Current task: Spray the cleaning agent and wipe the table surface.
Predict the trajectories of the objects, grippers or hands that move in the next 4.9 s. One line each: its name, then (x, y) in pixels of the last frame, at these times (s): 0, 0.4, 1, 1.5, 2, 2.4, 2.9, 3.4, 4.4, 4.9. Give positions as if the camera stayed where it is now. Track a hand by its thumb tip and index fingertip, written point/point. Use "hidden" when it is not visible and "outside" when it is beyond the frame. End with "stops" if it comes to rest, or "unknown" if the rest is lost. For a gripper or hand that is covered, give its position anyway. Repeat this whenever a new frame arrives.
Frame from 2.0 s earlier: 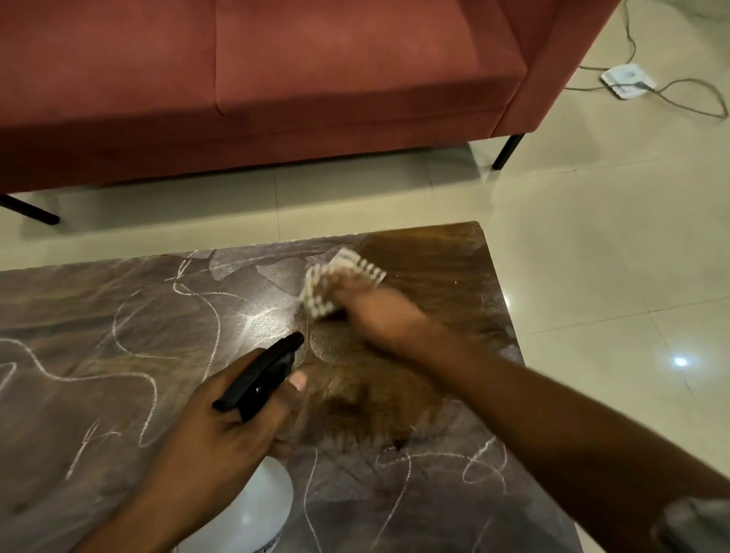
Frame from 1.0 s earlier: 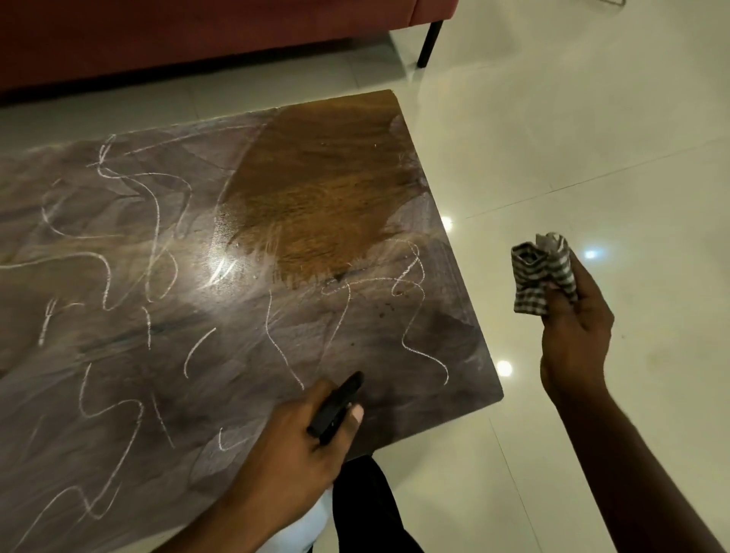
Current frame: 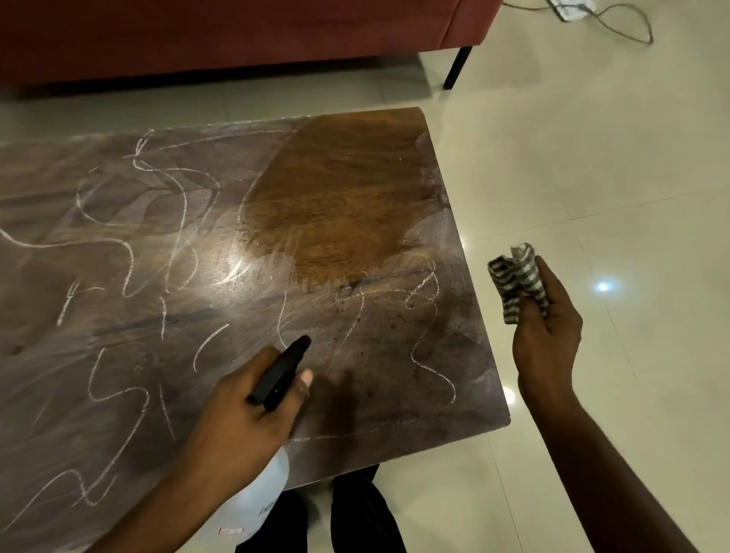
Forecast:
white spray bottle with black nozzle: (255, 462) (312, 400) (332, 408) (336, 361) (286, 418) (239, 518) outside outside (12, 520) (63, 302)
green and white checkered cloth: (518, 282) (426, 255) (429, 179) (452, 272) (397, 310) (373, 230) (452, 375) (355, 429) (283, 389) (214, 336)
left hand: (315, 370)/(305, 377) (371, 325)/(361, 323) (377, 339)/(370, 343) (370, 314)/(364, 320) (328, 344)/(321, 348) (292, 422)/(291, 404) (255, 486)/(257, 465) (187, 487)/(185, 481) (67, 394)/(69, 402) (99, 203)/(98, 206)
right hand: (520, 299)/(525, 256) (438, 304)/(418, 276) (446, 209)/(424, 179) (467, 294)/(441, 268) (415, 360)/(385, 337) (376, 256)/(354, 223) (449, 409)/(428, 384) (381, 459)/(357, 417) (310, 418)/(273, 378) (209, 368)/(197, 352)

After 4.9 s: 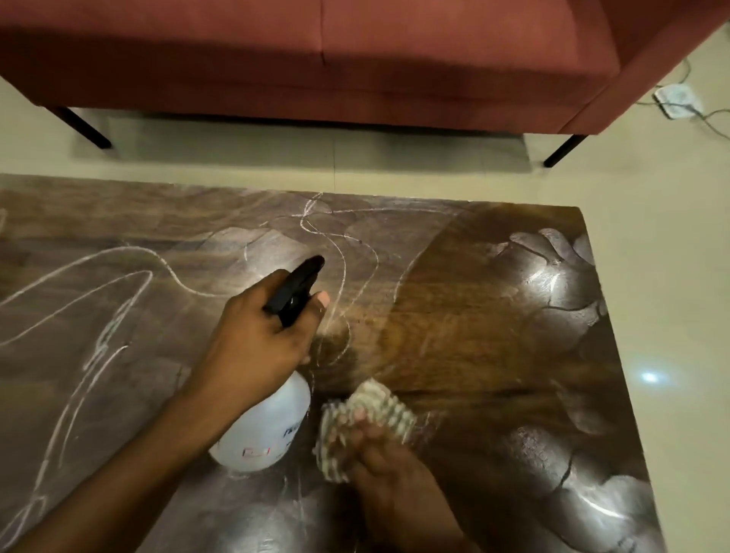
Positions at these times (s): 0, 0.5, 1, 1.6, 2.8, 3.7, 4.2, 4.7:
white spray bottle with black nozzle: (269, 397) (277, 355) (250, 363) (186, 384) outside outside outside outside
green and white checkered cloth: (362, 429) (501, 214) (425, 204) (330, 227) outside outside outside outside
left hand: (323, 294)/(306, 288) (338, 263)/(330, 263) (311, 275)/(303, 282) (254, 283)/(250, 288) outside outside outside outside
right hand: (358, 470)/(341, 444) (482, 237)/(479, 205) (429, 228)/(415, 197) (337, 254)/(315, 228) outside outside outside outside

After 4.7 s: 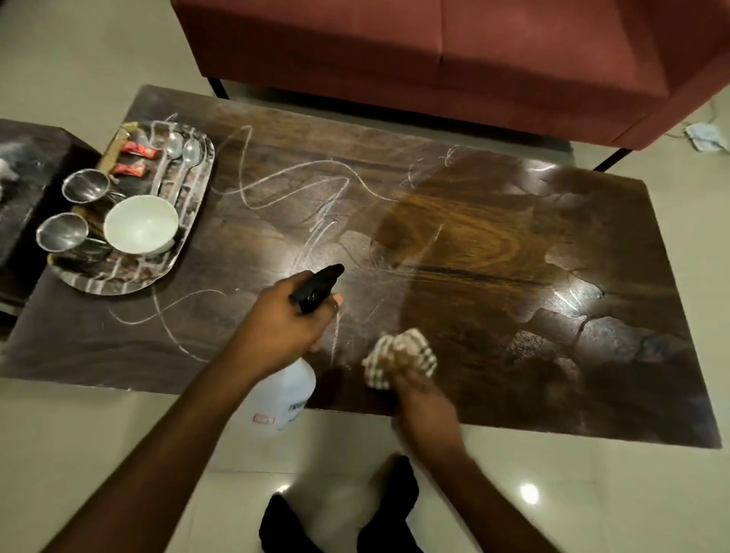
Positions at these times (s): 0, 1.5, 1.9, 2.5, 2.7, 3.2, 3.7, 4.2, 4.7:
white spray bottle with black nozzle: (285, 371) (288, 267) (320, 204) (325, 174) (322, 158) (302, 153) (273, 158) (240, 247) (173, 404)
green and white checkered cloth: (399, 357) (493, 261) (352, 294) (384, 178) (348, 197) (362, 136) (380, 147) (382, 195) (336, 364)
left hand: (338, 291)/(330, 283) (335, 216)/(333, 213) (361, 153)/(359, 145) (370, 123)/(366, 119) (365, 105)/(360, 95) (339, 108)/(337, 104) (314, 112)/(311, 110) (287, 217)/(287, 213) (249, 343)/(252, 344)
right hand: (420, 398)/(404, 355) (485, 289)/(484, 255) (363, 313)/(348, 308) (389, 206)/(377, 187) (364, 225)/(347, 211) (354, 172)/(341, 147) (377, 174)/(370, 142) (400, 219)/(382, 191) (354, 405)/(321, 368)

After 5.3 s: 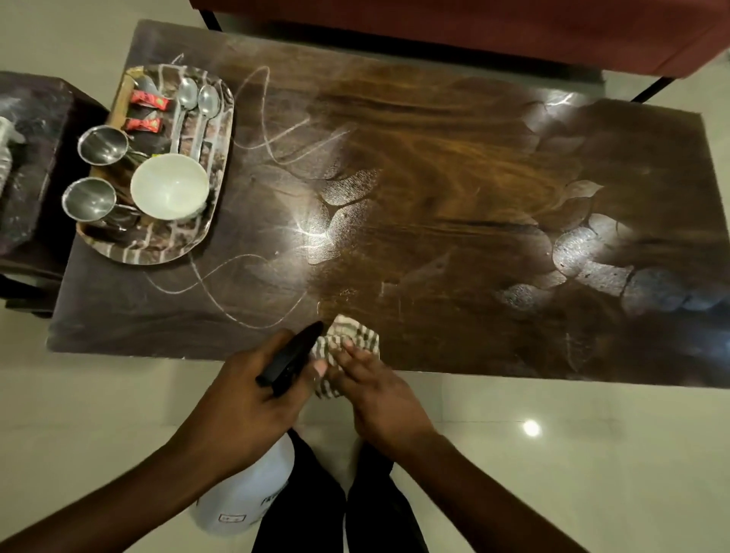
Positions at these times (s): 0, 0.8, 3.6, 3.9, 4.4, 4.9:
white spray bottle with black nozzle: (253, 456) (132, 452) (182, 268) (130, 298) (84, 323) (119, 322)
green and white checkered cloth: (344, 355) (321, 252) (298, 300) (275, 286) (311, 336) (271, 293)
left hand: (325, 363)/(328, 340) (182, 350)/(196, 335) (207, 199)/(191, 181) (153, 230)/(104, 191) (45, 275)/(60, 270) (121, 321)/(73, 276)
right hand: (363, 392)/(329, 364) (322, 282)/(299, 254) (310, 306)/(278, 295) (271, 328)/(243, 303) (319, 357)/(276, 332) (238, 333)/(236, 289)

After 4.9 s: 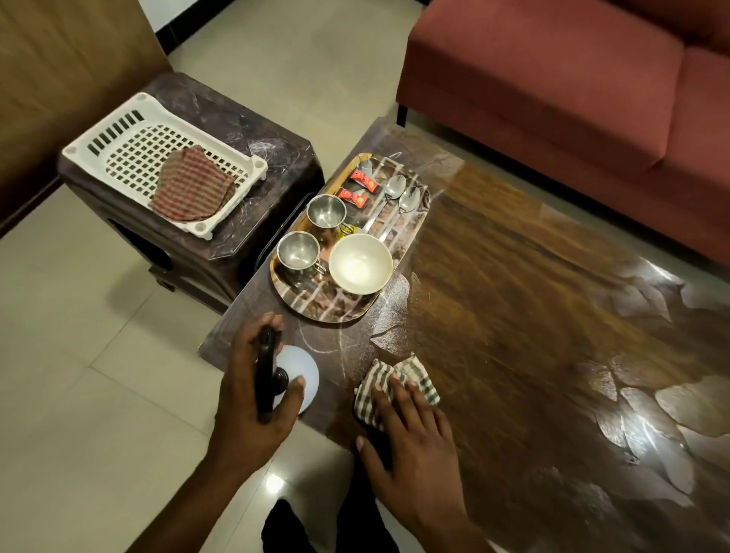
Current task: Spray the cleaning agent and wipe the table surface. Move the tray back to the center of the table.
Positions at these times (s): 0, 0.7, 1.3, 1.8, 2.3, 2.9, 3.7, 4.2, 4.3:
patterned tray with bowl, cups, spoons and candies: (350, 237) (353, 237) (353, 237) (396, 208) (717, 229) outside (720, 393) (651, 384) (640, 381)
left hand: (297, 385)/(274, 323) (294, 303)/(294, 299) (287, 298)/(285, 293) (256, 247)/(261, 227) (360, 100)/(385, 87) outside (606, 319)/(629, 310) (559, 324)/(557, 308) (551, 323)/(550, 308)
right hand: (368, 430)/(378, 381) (406, 163)/(405, 154) (410, 173)/(408, 171) (517, 167)/(519, 163) outside outside outside outside outside

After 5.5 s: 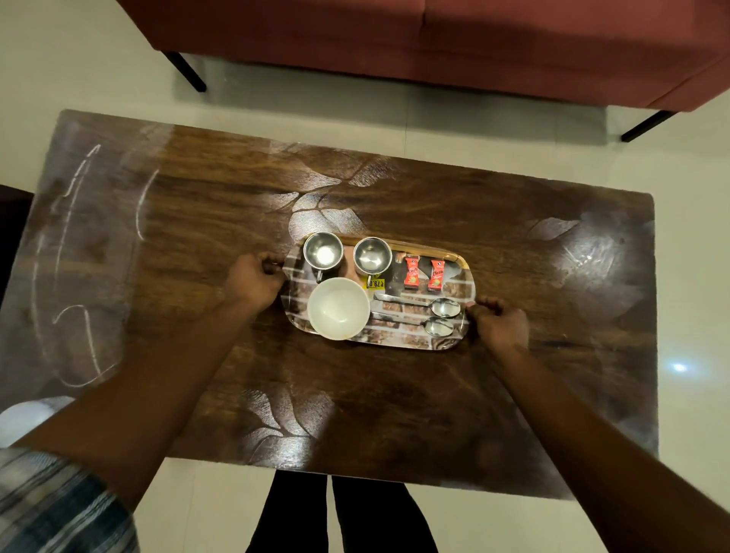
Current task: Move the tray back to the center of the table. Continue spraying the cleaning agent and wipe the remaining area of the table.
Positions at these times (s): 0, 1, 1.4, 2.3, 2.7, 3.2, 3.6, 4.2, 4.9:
white spray bottle with black nozzle: (27, 420) (27, 420) (32, 419) (60, 425) (44, 345) (69, 357) (46, 355) (17, 356) (18, 368)
green and white checkered cloth: hidden (174, 386) (201, 380) (202, 384) (188, 292) (155, 309) (183, 132) (142, 123) (81, 220)
left hand: (280, 273)/(284, 263) outside outside outside outside outside/(2, 293) outside outside outside
right hand: (470, 305)/(476, 301) (153, 449)/(117, 414) (157, 441)/(149, 410) (163, 418)/(144, 394) (153, 310)/(135, 289) (103, 338)/(83, 318) (133, 146)/(128, 117) (103, 145)/(84, 112) (31, 236)/(23, 220)

